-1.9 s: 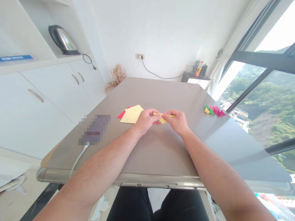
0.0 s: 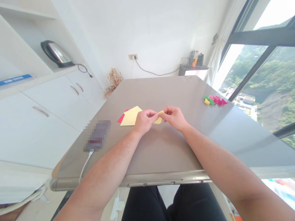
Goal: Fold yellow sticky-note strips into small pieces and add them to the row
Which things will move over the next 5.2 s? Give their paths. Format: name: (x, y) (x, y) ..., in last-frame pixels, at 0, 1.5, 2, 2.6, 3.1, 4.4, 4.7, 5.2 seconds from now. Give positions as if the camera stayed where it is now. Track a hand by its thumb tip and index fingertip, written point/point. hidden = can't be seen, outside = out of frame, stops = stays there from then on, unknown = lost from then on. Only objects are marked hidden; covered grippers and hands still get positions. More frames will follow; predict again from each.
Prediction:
folded yellow paper: (159, 118) (160, 114) (157, 109) (158, 113) (161, 119) stops
left hand: (161, 114)/(158, 117) (158, 113)/(156, 115) (153, 110)/(154, 111) (157, 111)/(154, 109) (160, 117)/(158, 119) (160, 115)/(160, 116) (159, 116)/(160, 117) (157, 116)/(160, 116)
right hand: (160, 115)/(162, 116) (166, 108)/(166, 111) (163, 109)/(162, 108) (162, 109)/(162, 111) (161, 117)/(163, 119) (162, 116)/(159, 116) (162, 115)/(158, 115) (162, 115)/(157, 116)

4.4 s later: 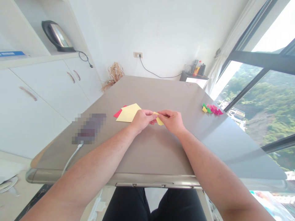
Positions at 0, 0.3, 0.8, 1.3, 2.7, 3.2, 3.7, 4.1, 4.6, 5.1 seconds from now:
folded yellow paper: (159, 118) (159, 119) (158, 119) (157, 120) (164, 112) (163, 113) (163, 113) (163, 114) (161, 114) (161, 115)
right hand: (160, 116)/(157, 116) (160, 116)/(156, 116) (160, 116)/(155, 116) (159, 117)/(154, 118) (161, 113)/(162, 112) (161, 116)/(162, 117) (160, 117)/(162, 117) (160, 117)/(161, 117) (161, 114)/(163, 116) (161, 114)/(166, 117)

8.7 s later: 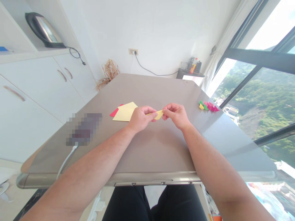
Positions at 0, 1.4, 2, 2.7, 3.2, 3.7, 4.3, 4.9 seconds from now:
folded yellow paper: (159, 114) (158, 115) (158, 114) (156, 114) (156, 117) (156, 116) (154, 112) (152, 107)
left hand: (160, 113)/(157, 114) (160, 114)/(156, 114) (158, 113)/(155, 112) (159, 113)/(156, 113) (157, 113)/(154, 114) (155, 110)/(155, 113) (150, 106)/(150, 108) (152, 107)/(152, 105)
right hand: (161, 110)/(163, 112) (160, 114)/(161, 115) (159, 112)/(161, 114) (159, 114)/(159, 116) (159, 115)/(159, 117) (159, 115)/(160, 117) (160, 112)/(160, 114) (158, 114)/(156, 116)

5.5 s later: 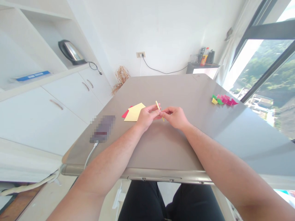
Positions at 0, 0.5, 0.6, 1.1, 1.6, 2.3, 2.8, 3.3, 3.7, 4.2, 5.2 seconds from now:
folded yellow paper: (159, 110) (163, 109) (165, 110) (163, 112) (162, 113) (162, 113) (163, 114) (164, 114) (165, 114) (164, 114) (163, 117)
right hand: (160, 114)/(161, 116) (164, 113)/(162, 110) (165, 112)/(164, 112) (167, 111)/(164, 109) (164, 110)/(163, 109) (166, 110)/(164, 110) (167, 110)/(165, 110) (168, 109)/(166, 109) (168, 108)/(166, 109) (168, 109)/(166, 110) (165, 112)/(165, 112)

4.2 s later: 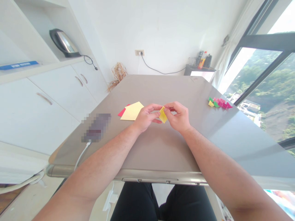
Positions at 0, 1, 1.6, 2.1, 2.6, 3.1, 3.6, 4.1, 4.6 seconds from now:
folded yellow paper: (163, 115) (161, 117) (161, 117) (162, 116) (162, 118) (161, 113) (162, 109) (162, 107) (161, 110)
left hand: (163, 113)/(163, 109) (160, 109)/(160, 112) (161, 111)/(160, 112) (162, 109)/(159, 112) (163, 110)/(161, 112) (158, 109)/(159, 110) (160, 110)/(161, 109) (162, 111)/(159, 108) (160, 112)/(157, 113)
right hand: (167, 110)/(165, 110) (163, 112)/(163, 113) (163, 112)/(163, 112) (165, 111)/(163, 112) (162, 112)/(163, 115) (161, 117)/(159, 113) (163, 110)/(163, 107) stops

